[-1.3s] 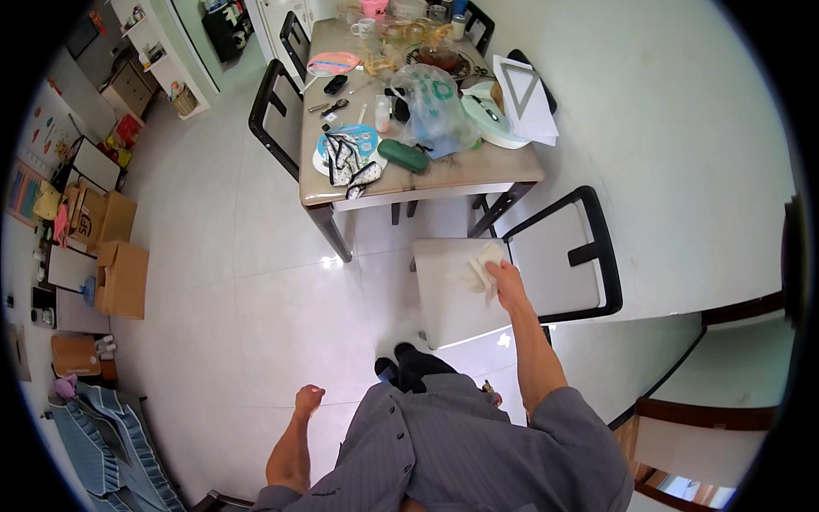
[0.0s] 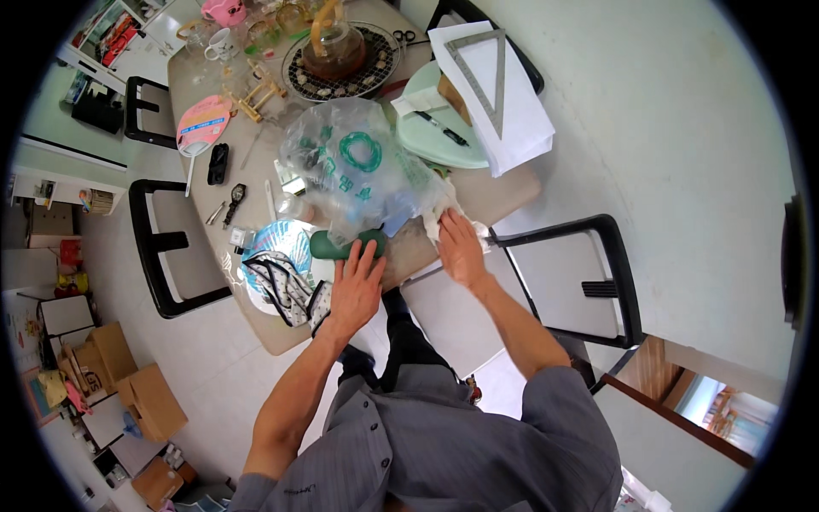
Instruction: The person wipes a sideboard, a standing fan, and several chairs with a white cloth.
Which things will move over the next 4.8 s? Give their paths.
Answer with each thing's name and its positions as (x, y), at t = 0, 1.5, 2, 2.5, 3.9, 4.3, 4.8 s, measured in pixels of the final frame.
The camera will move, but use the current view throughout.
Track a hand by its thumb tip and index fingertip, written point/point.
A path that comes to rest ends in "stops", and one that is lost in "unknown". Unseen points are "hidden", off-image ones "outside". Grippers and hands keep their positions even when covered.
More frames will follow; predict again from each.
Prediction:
white cloth: (444, 211) (265, 313) (286, 306) (240, 275) (310, 306) (333, 297) (413, 255)
left hand: (378, 287)/(381, 260) (278, 355)/(267, 338) (280, 347)/(270, 330) (272, 365)/(262, 350) (280, 309)/(270, 293) (285, 323)/(271, 303) (346, 301)/(344, 272)
right hand: (442, 239)/(442, 225) (286, 337)/(274, 328) (307, 330)/(294, 323) (260, 300)/(249, 293) (352, 290)/(351, 263) (343, 334)/(329, 312) (405, 289)/(401, 266)

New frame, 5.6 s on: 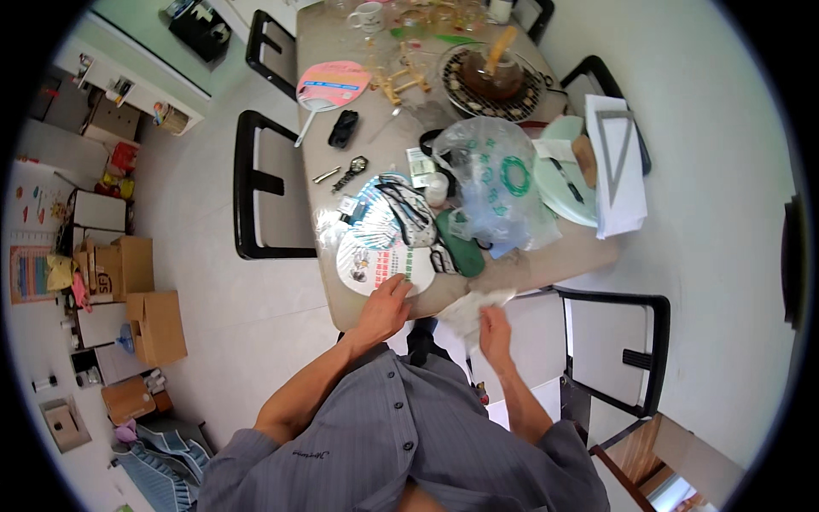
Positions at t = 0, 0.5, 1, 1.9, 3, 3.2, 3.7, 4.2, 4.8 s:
white cloth: (473, 311) (330, 236) (342, 189) (347, 252) (354, 260) (351, 271) (353, 296) (322, 388) (301, 389)
left hand: (407, 307)/(409, 284) (327, 257)/(329, 249) (325, 275)/(328, 262) (335, 212)/(316, 202) (341, 300)/(341, 283) (335, 316)/(338, 306) (323, 357)/(325, 353) (317, 372)/(330, 368) (302, 371)/(307, 373)
right hand: (483, 318)/(481, 308) (332, 228)/(330, 221) (357, 169)/(358, 164) (350, 272)/(343, 250) (360, 269)/(358, 253) (355, 280)/(352, 266) (358, 306)/(353, 295) (318, 386)/(324, 375) (335, 414)/(342, 405)

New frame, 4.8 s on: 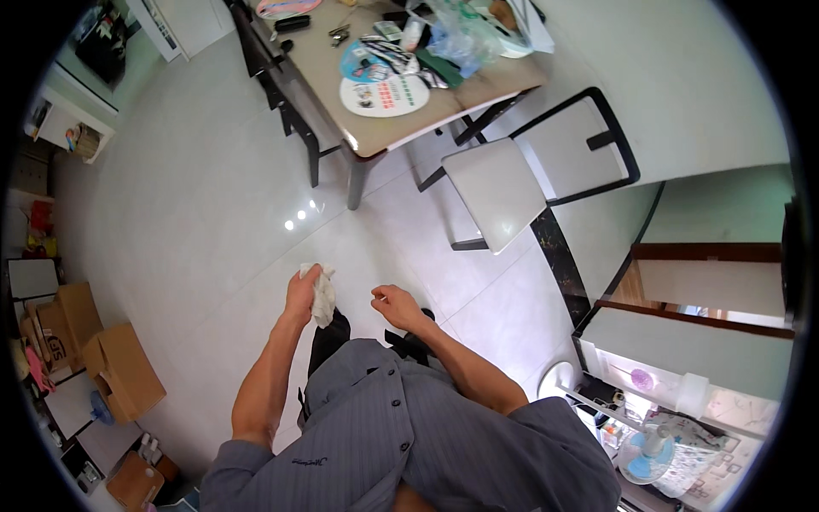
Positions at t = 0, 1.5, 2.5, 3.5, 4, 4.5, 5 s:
white cloth: (321, 293) (494, 165) (502, 166) (430, 292) (459, 281) (448, 238) (446, 248)
small black cap: (287, 45) (287, 45) (287, 45) (287, 45) (282, 54) (294, 42) (310, 24)
left hand: (316, 265)/(321, 269) (419, 146)/(416, 137) (423, 151)/(423, 150) (414, 174)/(404, 159) (282, 59)/(277, 52) (301, 54)/(298, 45) (305, 21)/(301, 16)
right hand: (373, 302)/(374, 293) (491, 180)/(494, 166) (500, 178)/(503, 164) (435, 285)/(432, 285) (462, 274)/(458, 276) (449, 233)/(446, 239) (447, 243)/(445, 250)

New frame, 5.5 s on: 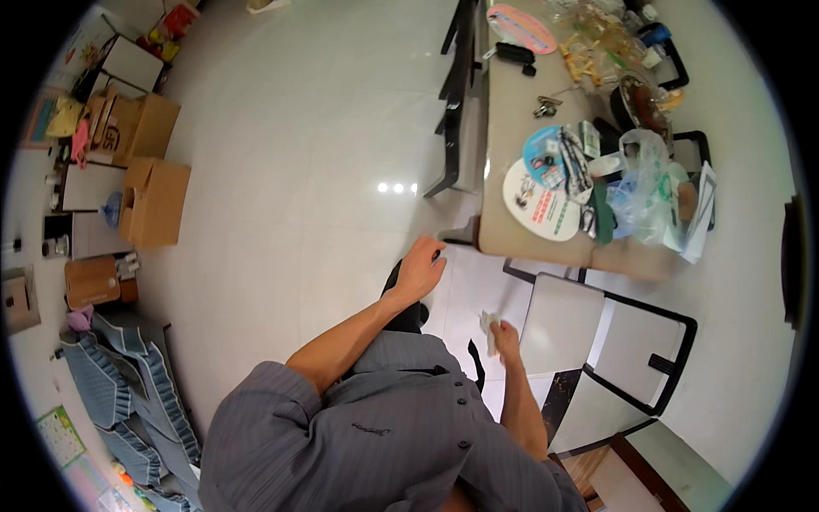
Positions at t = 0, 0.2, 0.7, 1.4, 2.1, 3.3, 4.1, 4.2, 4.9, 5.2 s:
white cloth: (490, 330) (470, 326) (410, 327) (271, 245) (244, 153) outside (464, 57) (463, 57) (457, 63) (447, 55)
left hand: (442, 261)/(442, 249) (423, 306)/(418, 293) (408, 331)/(403, 305) (264, 242)/(268, 241) (238, 152)/(245, 148) outside (481, 50)/(482, 36) (481, 51)/(483, 36) (469, 45)/(476, 38) (462, 49)/(471, 41)
right hand: (491, 323)/(489, 328) (471, 317)/(467, 319) (416, 312)/(405, 315) (337, 253)/(348, 253) (306, 192)/(312, 202) (338, 105)/(338, 112) (433, 116)/(432, 120) (436, 117)/(436, 122) (495, 113)/(503, 119) (500, 117)/(509, 124)

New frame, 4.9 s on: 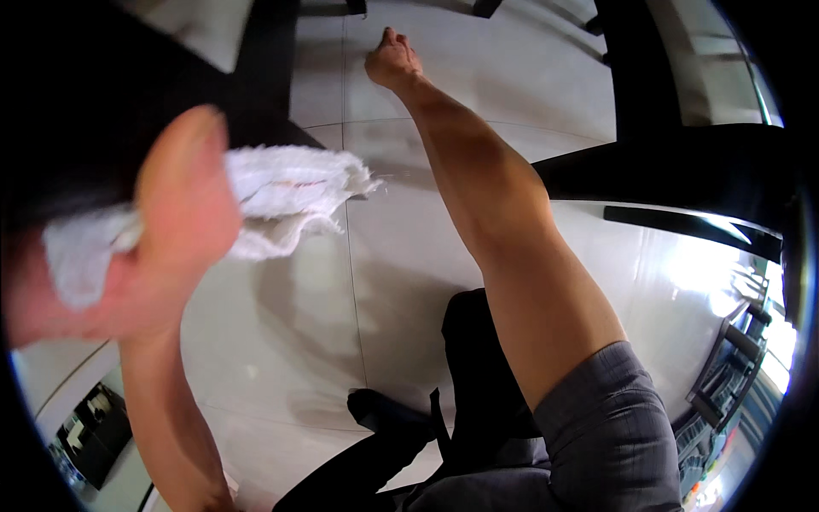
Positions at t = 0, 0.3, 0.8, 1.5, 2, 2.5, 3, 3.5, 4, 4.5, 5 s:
white cloth: (275, 195) (247, 263) (330, 289) (313, 264) (313, 202) (314, 176) (327, 179) (328, 198) (420, 349) hidden hidden
small black cap: hidden hidden outside (390, 27) (553, 62) hidden hidden hidden hidden hidden hidden
left hand: (150, 160)/(93, 137) (183, 190)/(120, 158) (219, 208)/(141, 162) (244, 228)/(140, 166) (294, 146)/(201, 83) (296, 102)/(177, 50) (320, 102)/(217, 37) (342, 94)/(195, 22) (401, 301)/(406, 271) unknown
right hand: (375, 55)/(384, 39) (371, 49)/(383, 32) (391, 13)/outside (383, 56)/(381, 40) (402, 274)/(397, 261) unknown

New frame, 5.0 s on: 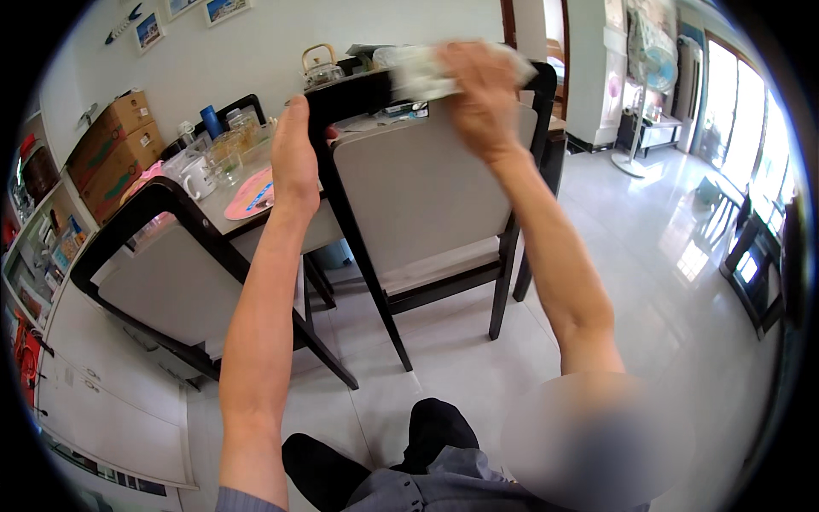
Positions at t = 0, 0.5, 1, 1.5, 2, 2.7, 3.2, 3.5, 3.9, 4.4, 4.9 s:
white cloth: (448, 70) (370, 236) (361, 220) (455, 229) (486, 254) (509, 250) (521, 258) (538, 185) (507, 241) (485, 254) (468, 271)
left hand: (291, 94)/(321, 103) (297, 99)/(320, 112) (296, 98)/(323, 111) (289, 99)/(310, 114) (280, 100)/(309, 113) (278, 97)/(298, 107) (268, 103)/(296, 117) (267, 105)/(289, 117) (268, 105)/(290, 119) (282, 99)/(303, 108) (291, 92)/(316, 94)
right hand: (449, 85)/(442, 52) (368, 244)/(344, 231) (361, 232)/(335, 215) (441, 228)/(465, 213) (480, 264)/(479, 245) (518, 248)/(515, 238) (506, 264)/(509, 257) (512, 198)/(523, 184) (501, 241)/(513, 223) (491, 265)/(491, 248) (466, 283)/(464, 259)

